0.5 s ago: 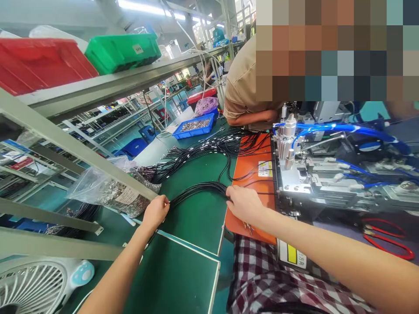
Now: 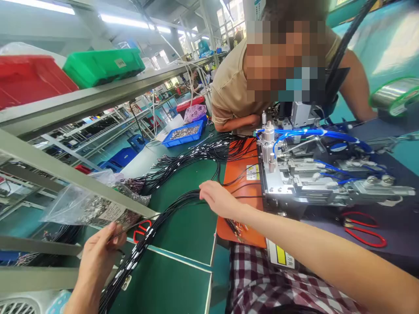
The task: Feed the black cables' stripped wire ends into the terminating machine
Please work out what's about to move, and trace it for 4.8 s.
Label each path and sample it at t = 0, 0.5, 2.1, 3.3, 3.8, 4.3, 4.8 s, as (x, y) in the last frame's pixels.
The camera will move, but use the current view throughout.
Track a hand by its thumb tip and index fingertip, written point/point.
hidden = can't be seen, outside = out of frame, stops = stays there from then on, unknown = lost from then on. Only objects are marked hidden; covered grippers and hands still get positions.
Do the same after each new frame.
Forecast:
bundle of black cables: (178, 202) (179, 191) stops
right hand: (204, 193)/(200, 196) (211, 219)/(202, 219) (274, 270)/(259, 265) (300, 207)/(300, 215) (296, 215)/(296, 221) (298, 217)/(299, 225) (299, 221)/(301, 228)

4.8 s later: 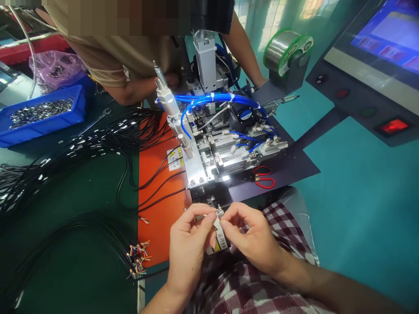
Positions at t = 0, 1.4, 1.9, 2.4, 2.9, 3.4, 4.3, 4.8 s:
black cable with stripped end: (156, 272) (150, 284) (148, 290) (147, 288) (146, 290) (154, 275) (151, 278) (151, 279)
left hand: (217, 214)/(215, 216) (214, 211)/(216, 218) (211, 211)/(213, 219) (212, 212)/(214, 220) (211, 212)/(214, 219) (219, 224)/(222, 225) (217, 217)/(215, 223) (214, 210)/(212, 217)
right hand: (222, 221)/(225, 228) (223, 211)/(223, 217) (217, 209)/(220, 219) (221, 206)/(220, 210) (218, 209)/(219, 217) (223, 221)/(226, 231) (218, 212)/(220, 218) (217, 209)/(216, 211)

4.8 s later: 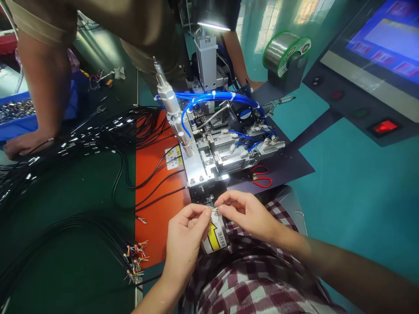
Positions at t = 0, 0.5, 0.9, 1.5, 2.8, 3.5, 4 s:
black cable with stripped end: (152, 279) (151, 277) (153, 288) (153, 267) hidden hidden hidden
left hand: (214, 208)/(213, 216) (225, 218)/(220, 225) (221, 216)/(218, 225) (219, 209)/(216, 214) (196, 208)/(208, 197) stops
right hand: (217, 208)/(216, 209) (222, 213)/(225, 220) (223, 213)/(227, 220) (219, 207)/(224, 213) (215, 193)/(216, 198) stops

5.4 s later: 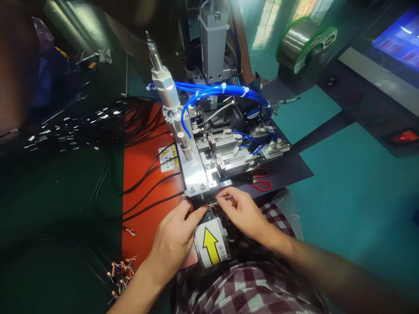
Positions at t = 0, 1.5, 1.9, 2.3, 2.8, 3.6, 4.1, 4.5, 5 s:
black cable with stripped end: hidden hidden hidden hidden (146, 267) (149, 264) (140, 275) (133, 265) (133, 265)
left hand: (196, 218)/(207, 208) (196, 217)/(207, 208) (196, 218)/(208, 207) (196, 217)/(207, 207) (199, 220)/(209, 208) (200, 218)/(211, 204) (189, 244)/(186, 218) (181, 242)/(188, 216) (179, 220)/(179, 200)
right hand: (218, 201)/(216, 203) (214, 201)/(226, 208) (215, 210)/(218, 216) (217, 205)/(220, 210) (213, 199)/(216, 207) (214, 198)/(218, 208) (214, 198)/(218, 207) (222, 195)/(221, 205) (256, 222)/(250, 219)

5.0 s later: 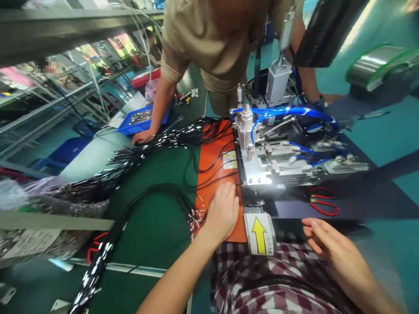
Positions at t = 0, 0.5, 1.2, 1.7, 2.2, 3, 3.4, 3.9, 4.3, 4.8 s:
bundle of black cables: (134, 202) (130, 203) (143, 189) (145, 191) (147, 192) (148, 215) (153, 215) (125, 219) (144, 218) (159, 217)
black cable with stripped end: (206, 215) (206, 215) (206, 215) (157, 216) (181, 172) (171, 173) stops
black cable with stripped end: hidden hidden hidden hidden hidden hidden hidden (169, 244) (165, 197) (203, 211)
left hand: (236, 199)/(237, 186) (172, 204)/(188, 193) (177, 189)/(178, 183) unknown
right hand: (309, 221)/(302, 223) (239, 264)/(233, 269) (198, 260)/(182, 249) (170, 214)/(170, 211) (178, 171)/(178, 176) (186, 242)/(187, 244) (175, 256)/(174, 239) (169, 228)/(169, 222) (173, 196)/(171, 191) (221, 216)/(216, 211)

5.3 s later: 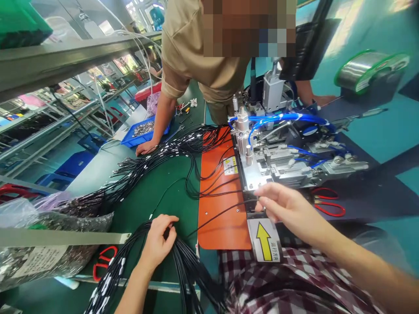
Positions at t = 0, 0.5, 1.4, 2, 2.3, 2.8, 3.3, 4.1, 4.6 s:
black cable with stripped end: (206, 223) (198, 210) (218, 213) (215, 216) (215, 216) (215, 216) (216, 217) (220, 217) (220, 204)
left hand: (177, 225)/(182, 221) (244, 219)/(249, 215) (271, 217)/(269, 209) (268, 209)/(266, 218) (270, 211)/(268, 219) (268, 211)/(267, 220) (271, 213)/(269, 220) (273, 213)/(269, 219) (263, 210)/(265, 211)
right hand: (255, 203)/(253, 201) (269, 218)/(266, 219) (269, 213)/(272, 222) (271, 214)/(269, 218) (270, 214)/(270, 217) (270, 213)/(273, 219) (272, 213)/(275, 221) (274, 211)/(281, 223) (275, 201)/(281, 209)

